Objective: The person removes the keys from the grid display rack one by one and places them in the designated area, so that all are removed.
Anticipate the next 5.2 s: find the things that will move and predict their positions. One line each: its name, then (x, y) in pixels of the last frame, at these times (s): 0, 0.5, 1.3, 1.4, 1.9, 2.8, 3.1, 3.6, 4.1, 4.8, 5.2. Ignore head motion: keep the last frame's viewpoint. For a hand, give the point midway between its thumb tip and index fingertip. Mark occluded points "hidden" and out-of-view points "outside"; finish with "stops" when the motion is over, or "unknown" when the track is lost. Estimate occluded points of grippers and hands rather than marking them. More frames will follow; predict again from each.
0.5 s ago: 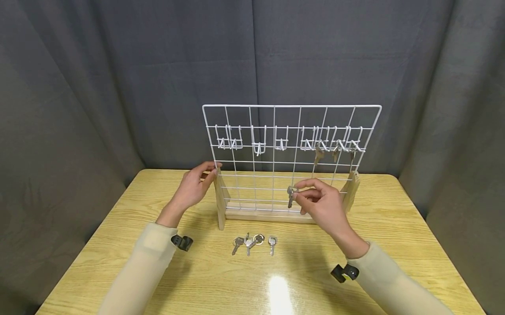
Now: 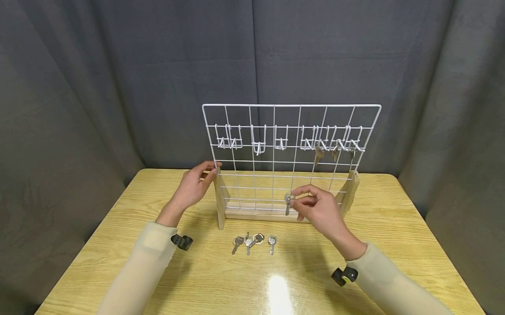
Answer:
silver key with ring: (288, 203) (287, 212) (286, 230) (286, 232) (286, 242) stops
right hand: (290, 196) (288, 206) (288, 222) (288, 224) (287, 231) (289, 235) (290, 234) (293, 229) (294, 222) (300, 209) (303, 204)

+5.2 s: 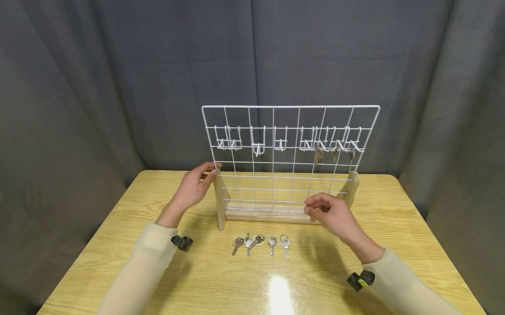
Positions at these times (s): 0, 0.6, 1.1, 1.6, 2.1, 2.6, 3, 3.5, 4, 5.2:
silver key with ring: (318, 156) (318, 156) (318, 156) (318, 156) (318, 156) (318, 156) (317, 155) (316, 156) (320, 163) (324, 170)
right hand: (303, 205) (308, 195) (313, 185) (316, 175) (319, 165) (316, 160) (314, 157) (315, 157) (319, 160) (325, 168)

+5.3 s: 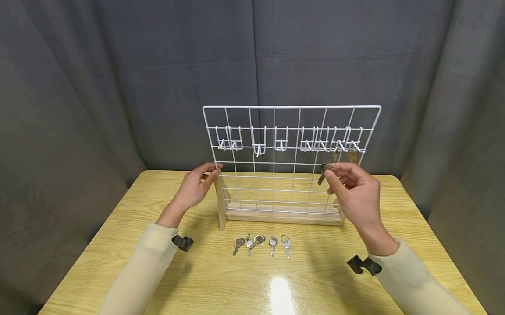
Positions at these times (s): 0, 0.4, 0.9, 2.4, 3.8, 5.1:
silver key with ring: (324, 172) (318, 180) (312, 190) (304, 224) (301, 246) (301, 246)
right hand: (324, 170) (318, 177) (313, 186) (304, 216) (302, 236) (305, 231)

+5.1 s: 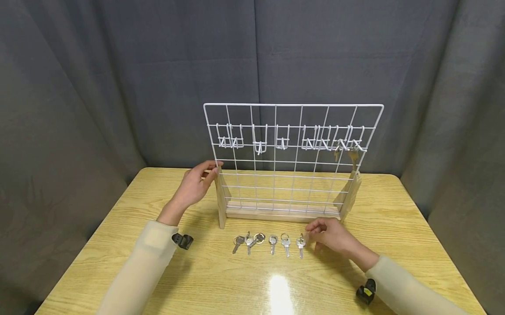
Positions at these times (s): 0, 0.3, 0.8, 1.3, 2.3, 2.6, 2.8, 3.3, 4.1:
right hand: (305, 230) (306, 225) (310, 216) (315, 207) (322, 188) (327, 180) (330, 174) (333, 165) (334, 157)

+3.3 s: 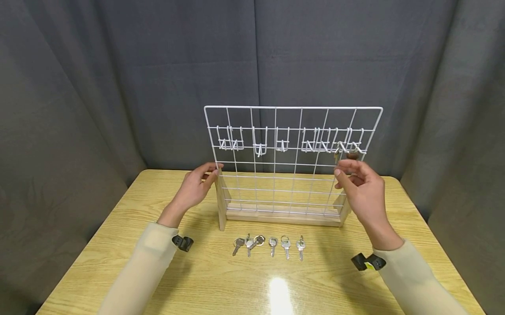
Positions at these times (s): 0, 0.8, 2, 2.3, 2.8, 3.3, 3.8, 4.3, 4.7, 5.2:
silver key with ring: (337, 157) (337, 158) (336, 158) (337, 158) (339, 161) (341, 165) (342, 167) (337, 175) (333, 184) (330, 193)
right hand: (333, 167) (334, 159) (335, 156) (336, 156) (338, 158) (341, 162) (343, 165) (338, 172) (334, 180) (330, 187)

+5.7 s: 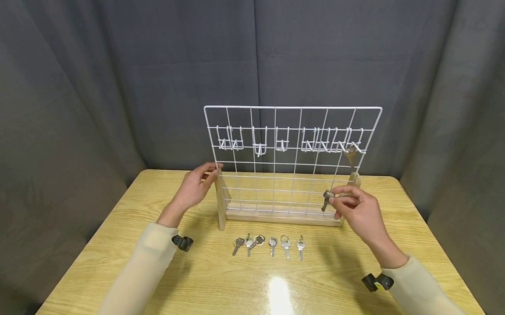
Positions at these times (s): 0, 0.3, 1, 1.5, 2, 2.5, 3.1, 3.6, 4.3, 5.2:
silver key with ring: (327, 199) (325, 204) (319, 220) (317, 234) (313, 244) (313, 247) stops
right hand: (326, 194) (325, 199) (319, 213) (316, 224) (313, 233) (312, 237) (314, 240) (316, 238) (320, 222) (328, 203)

